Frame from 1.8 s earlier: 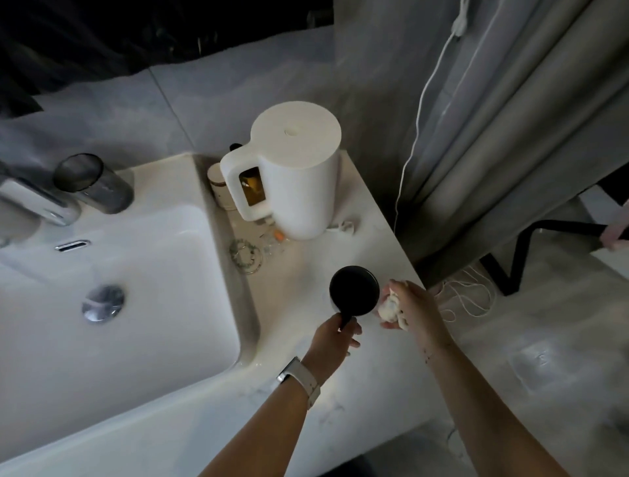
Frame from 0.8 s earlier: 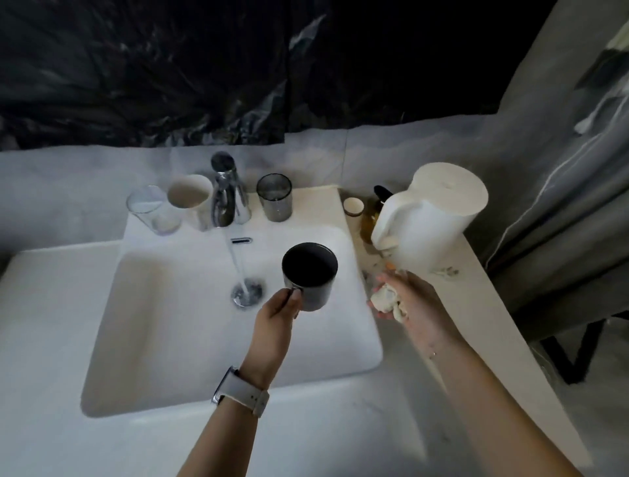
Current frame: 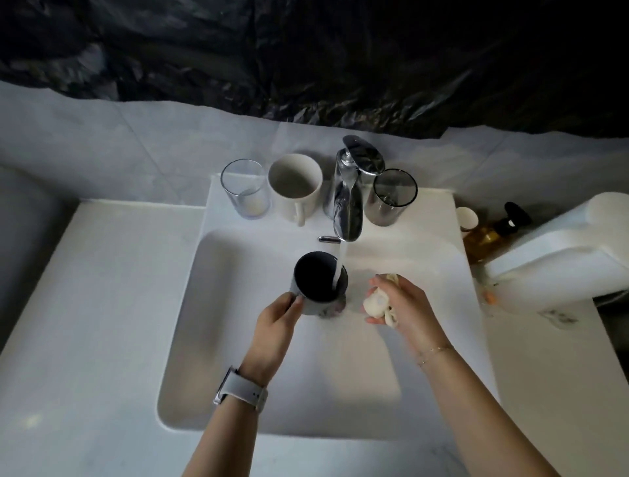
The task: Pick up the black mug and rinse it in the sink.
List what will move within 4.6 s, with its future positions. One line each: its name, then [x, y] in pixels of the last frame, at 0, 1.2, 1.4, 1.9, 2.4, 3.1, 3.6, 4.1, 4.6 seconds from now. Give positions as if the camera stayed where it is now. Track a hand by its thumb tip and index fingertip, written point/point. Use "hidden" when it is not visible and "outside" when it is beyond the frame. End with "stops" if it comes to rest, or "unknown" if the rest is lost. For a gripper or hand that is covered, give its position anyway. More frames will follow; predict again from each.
black mug: [319, 282] [329, 273] [330, 278] [338, 284] [341, 283] [319, 265] [283, 279] [301, 278] [337, 275]
crumpled white cloth: [378, 302] hidden hidden hidden [391, 305] [352, 305] [327, 285] [351, 271] [382, 274]
left hand: [302, 298]/[293, 315] [326, 287]/[331, 307] [326, 290]/[331, 313] [324, 291]/[329, 317] [335, 292]/[326, 307] [310, 292]/[295, 301] [274, 287]/[274, 308] [286, 286]/[292, 309] [318, 284]/[323, 305]
right hand: [372, 278]/[369, 287] [336, 270]/[339, 280] [338, 285]/[348, 293] [352, 294]/[357, 304] [405, 301]/[393, 285] [360, 288]/[355, 287] [332, 276]/[329, 272] [339, 270]/[338, 266] [363, 248]/[384, 264]

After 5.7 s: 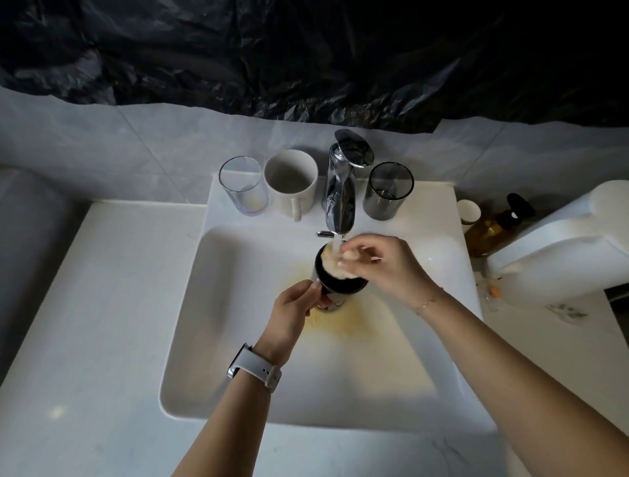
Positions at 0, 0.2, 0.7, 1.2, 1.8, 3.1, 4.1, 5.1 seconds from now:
black mug: [337, 275] [332, 266] [328, 264] [341, 280] [317, 282] [329, 284] [321, 285] [317, 279]
crumpled white cloth: [339, 262] [344, 264] [356, 269] [368, 275] [344, 275] [355, 293] hidden [355, 264]
left hand: [320, 280]/[323, 304] [325, 280]/[332, 302] [321, 279]/[328, 300] [329, 289]/[335, 313] [300, 254]/[316, 269] [319, 257]/[336, 268] [313, 256]/[314, 261] [302, 255]/[321, 263]
right hand: [340, 264]/[339, 253] [342, 268]/[339, 273] [331, 266]/[337, 271] [359, 279]/[361, 265] [339, 282]/[335, 269] [355, 297]/[353, 298] [321, 277]/[310, 274] [371, 274]/[356, 261]

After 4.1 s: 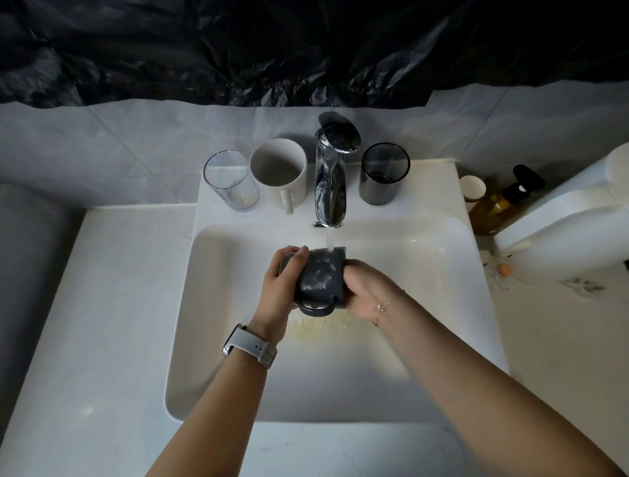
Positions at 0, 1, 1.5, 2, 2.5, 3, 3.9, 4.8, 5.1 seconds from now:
black mug: [318, 279] [315, 273] [324, 287] [330, 279] [327, 277] [342, 289] [325, 274] [323, 283] [321, 284]
crumpled white cloth: hidden [353, 254] [354, 311] [341, 261] [337, 255] [350, 247] [358, 288] [324, 248] [327, 257]
left hand: [308, 251]/[311, 254] [298, 249]/[319, 255] [316, 248]/[323, 262] [315, 236]/[320, 249] [309, 238]/[312, 251] [326, 251]/[323, 257] [300, 243]/[335, 257] [309, 258]/[305, 256] [310, 260]/[305, 259]
right hand: [318, 270]/[307, 268] [371, 264]/[354, 251] [357, 298]/[352, 307] [347, 260]/[336, 248] [335, 260]/[332, 251] [337, 249]/[337, 245] [319, 298]/[349, 293] [323, 253]/[316, 246] [317, 264]/[312, 261]

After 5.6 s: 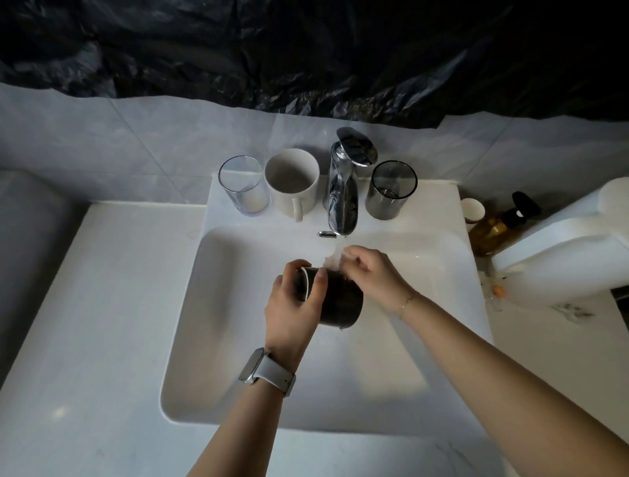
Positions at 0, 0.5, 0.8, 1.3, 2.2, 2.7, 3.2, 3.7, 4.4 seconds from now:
black mug: [332, 297] [310, 272] [330, 277] [327, 288] [332, 273] [328, 276] [337, 271] [327, 266] [353, 295]
crumpled white cloth: [335, 262] [352, 290] [375, 299] [353, 259] [349, 279] [347, 290] [362, 304] [359, 295] [353, 255]
left hand: [322, 272]/[314, 268] [278, 250]/[305, 257] [302, 252]/[325, 259] [314, 247]/[334, 270] [319, 249]/[330, 258] [311, 254]/[324, 266] [314, 254]/[336, 263] [336, 302]/[324, 296] [335, 267]/[350, 277]
right hand: [339, 259]/[337, 267] [349, 263]/[342, 277] [360, 290]/[353, 288] [342, 268]/[345, 258] [343, 281]/[343, 287] [340, 290]/[360, 286] [358, 277]/[368, 288] [353, 267]/[364, 276] [352, 257]/[344, 249]

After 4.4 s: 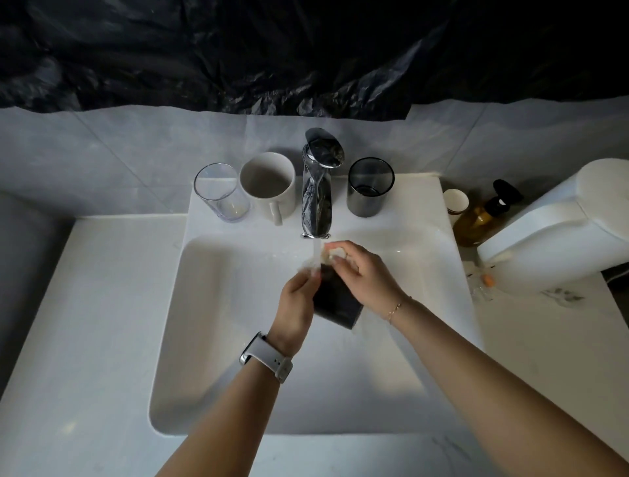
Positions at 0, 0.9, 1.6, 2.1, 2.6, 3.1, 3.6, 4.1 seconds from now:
black mug: [336, 296] [298, 286] [333, 273] [312, 279] [306, 281] [329, 269] [324, 281] [324, 267]
crumpled white cloth: [334, 256] [289, 256] [356, 238] [308, 247] [327, 259] [353, 316] [362, 290] [371, 265]
left hand: [316, 270]/[332, 278] [278, 249]/[289, 264] [301, 272]/[330, 265] [301, 296]/[316, 279] [290, 286]/[310, 278] [317, 261]/[323, 264] [302, 272]/[314, 285] [327, 281]/[313, 286]
right hand: [333, 258]/[325, 250] [302, 267]/[280, 250] [365, 237]/[363, 221] [323, 265]/[305, 249] [333, 270]/[323, 246] [358, 251]/[336, 283] [317, 292]/[333, 272] [350, 268]/[349, 255]

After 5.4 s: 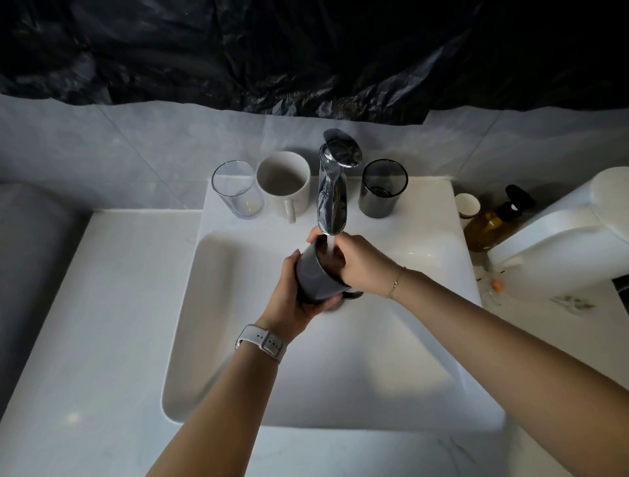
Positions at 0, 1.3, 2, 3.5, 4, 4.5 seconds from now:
black mug: [322, 272] [318, 280] [280, 289] [261, 300] [296, 329] [362, 306]
crumpled white cloth: hidden [366, 283] [336, 275] [360, 250] [396, 365] [423, 349]
left hand: [303, 253]/[326, 259] [311, 251]/[309, 257] [285, 275]/[265, 250] [240, 273]/[247, 273] [279, 301]/[282, 299] [330, 285]/[349, 291]
right hand: [330, 261]/[314, 242] [365, 286]/[356, 275] [326, 269]/[319, 260] [341, 209]/[344, 224] [384, 307]/[382, 337] [401, 297]/[393, 317]

